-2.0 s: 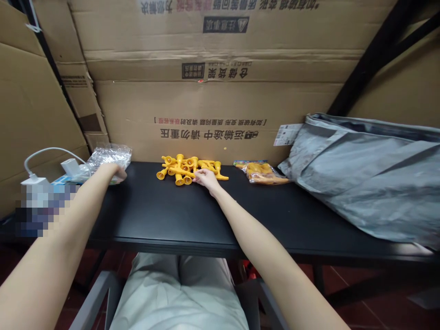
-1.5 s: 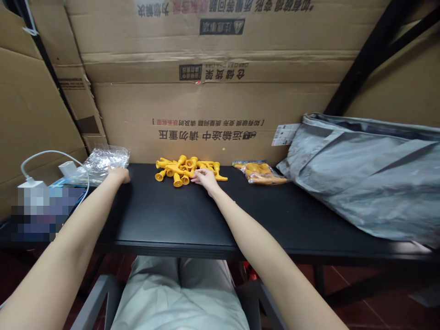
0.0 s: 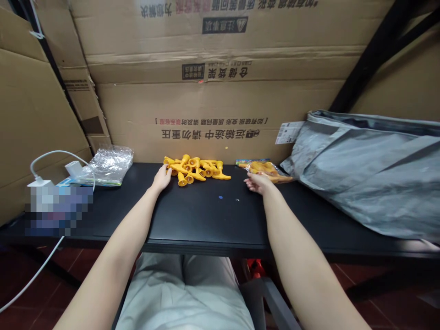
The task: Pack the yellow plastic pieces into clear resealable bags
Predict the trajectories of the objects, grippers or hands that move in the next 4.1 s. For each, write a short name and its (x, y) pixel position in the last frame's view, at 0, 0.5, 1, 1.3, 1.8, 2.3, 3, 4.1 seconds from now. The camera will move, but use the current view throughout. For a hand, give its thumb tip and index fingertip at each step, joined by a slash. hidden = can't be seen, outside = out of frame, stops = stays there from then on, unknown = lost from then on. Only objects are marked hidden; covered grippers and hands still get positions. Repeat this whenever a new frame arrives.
clear resealable bag with colorful strip: (265, 170) (264, 169) (262, 169) (257, 167) (238, 159) (204, 156) (199, 167) (198, 166)
left hand: (170, 169)/(170, 165) (173, 170)/(173, 165) (174, 170)/(174, 165) (169, 166)/(169, 163) (177, 167)/(179, 163) (185, 176)/(182, 156) (176, 171)/(184, 155) (182, 161)/(186, 157)

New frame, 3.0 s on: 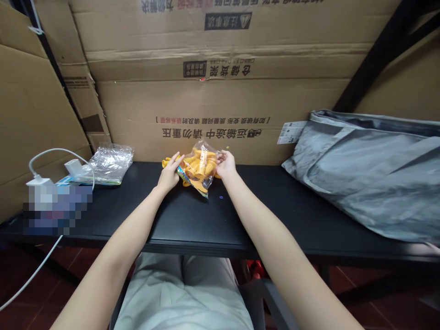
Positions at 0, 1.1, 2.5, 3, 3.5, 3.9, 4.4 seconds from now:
clear resealable bag with colorful strip: (200, 167) (198, 166) (196, 139) (195, 127) (183, 157) (191, 169) (193, 169)
left hand: (176, 171)/(184, 155) (182, 161)/(187, 156) (181, 135)/(186, 123) (165, 135)/(171, 139) (169, 150)/(167, 153) (176, 157)/(175, 163) (176, 157)/(171, 167)
right hand: (221, 151)/(224, 155) (203, 170)/(200, 160) (207, 124)/(207, 133) (229, 132)/(206, 137) (208, 153)/(206, 155) (206, 157)/(206, 162) (211, 153)/(210, 163)

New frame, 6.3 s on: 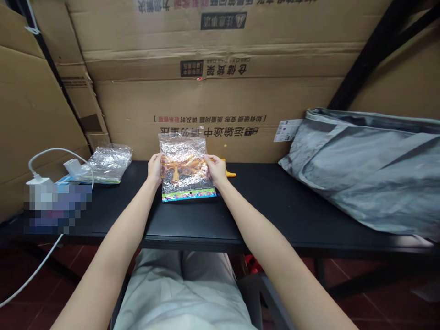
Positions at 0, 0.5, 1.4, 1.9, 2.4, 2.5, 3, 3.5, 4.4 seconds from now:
clear resealable bag with colorful strip: (186, 165) (191, 164) (196, 148) (194, 145) (149, 133) (139, 139) (113, 153) (113, 158) (117, 167)
left hand: (164, 152)/(164, 156) (176, 160)/(170, 148) (201, 182)/(217, 180) (192, 175)/(206, 169) (155, 162)/(162, 151) (147, 163)/(153, 155) (122, 171)/(119, 169) (132, 170)/(128, 168) (167, 170)/(163, 166)
right hand: (203, 154)/(203, 158) (210, 153)/(208, 152) (220, 150)/(218, 148) (215, 152)/(214, 146) (196, 164)/(193, 158) (191, 172)/(187, 164) (191, 177)/(184, 169) stops

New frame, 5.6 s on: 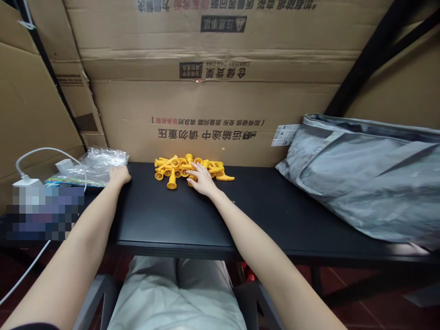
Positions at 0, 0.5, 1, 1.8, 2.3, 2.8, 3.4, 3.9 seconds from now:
yellow plastic T-handle piece: hidden hidden hidden (156, 158) (177, 168) (169, 163) (169, 166) (171, 167)
yellow plastic cone piece: hidden hidden hidden (166, 150) (189, 167) (184, 164) (187, 169) (187, 169)
left hand: (128, 176)/(127, 170) (159, 166)/(157, 163) unknown
right hand: (188, 180)/(185, 172) (189, 179)/(185, 172) (188, 179)/(186, 171) (186, 170)/(182, 163) (181, 173)/(186, 163) (188, 169)/(188, 161) (188, 171)/(187, 166) (193, 171)/(189, 169)

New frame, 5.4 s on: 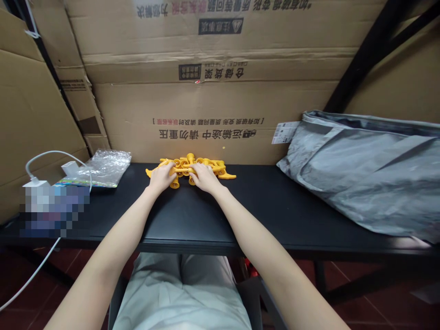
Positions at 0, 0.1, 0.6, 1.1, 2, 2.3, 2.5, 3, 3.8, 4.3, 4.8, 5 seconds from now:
yellow plastic T-handle piece: (170, 169) (170, 169) (169, 167) (166, 164) (145, 159) (134, 162) (138, 167) (139, 168) (138, 165) stops
yellow plastic cone piece: (186, 171) (186, 171) (187, 170) (186, 171) (189, 171) (189, 171) (189, 171) (189, 172) (189, 172) (206, 156) (237, 165) (235, 164)
left hand: (174, 173)/(175, 166) (174, 174)/(175, 166) (173, 171)/(175, 166) (168, 170)/(172, 166) (150, 166)/(149, 156) (140, 170)/(141, 162) (140, 177)/(141, 169) (140, 175)/(143, 170) (135, 173)/(138, 171) (139, 174)/(138, 172) stops
right hand: (191, 173)/(188, 168) (192, 173)/(189, 169) (191, 174)/(188, 169) (190, 175)/(185, 169) (191, 174)/(187, 168) (191, 175)/(186, 168) (191, 175)/(186, 169) (190, 175)/(186, 169) (190, 176)/(185, 169) (204, 157)/(204, 151) (233, 166)/(237, 163) (232, 168)/(235, 167)

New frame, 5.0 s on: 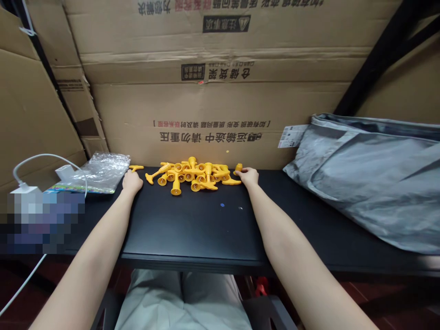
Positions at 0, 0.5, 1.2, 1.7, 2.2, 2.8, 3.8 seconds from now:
yellow plastic horn with T-handle: (227, 179) (227, 179) (227, 179) (226, 179) (226, 180) (226, 153) (196, 164)
left hand: (138, 179)/(138, 175) (137, 179)/(136, 175) (162, 170)/(164, 166) (158, 174)/(161, 167) (162, 175)/(165, 168) (167, 171)/(172, 163) (195, 178)/(196, 175)
right hand: (236, 173)/(239, 172) (234, 172)/(232, 173) (227, 175)/(228, 176) unknown

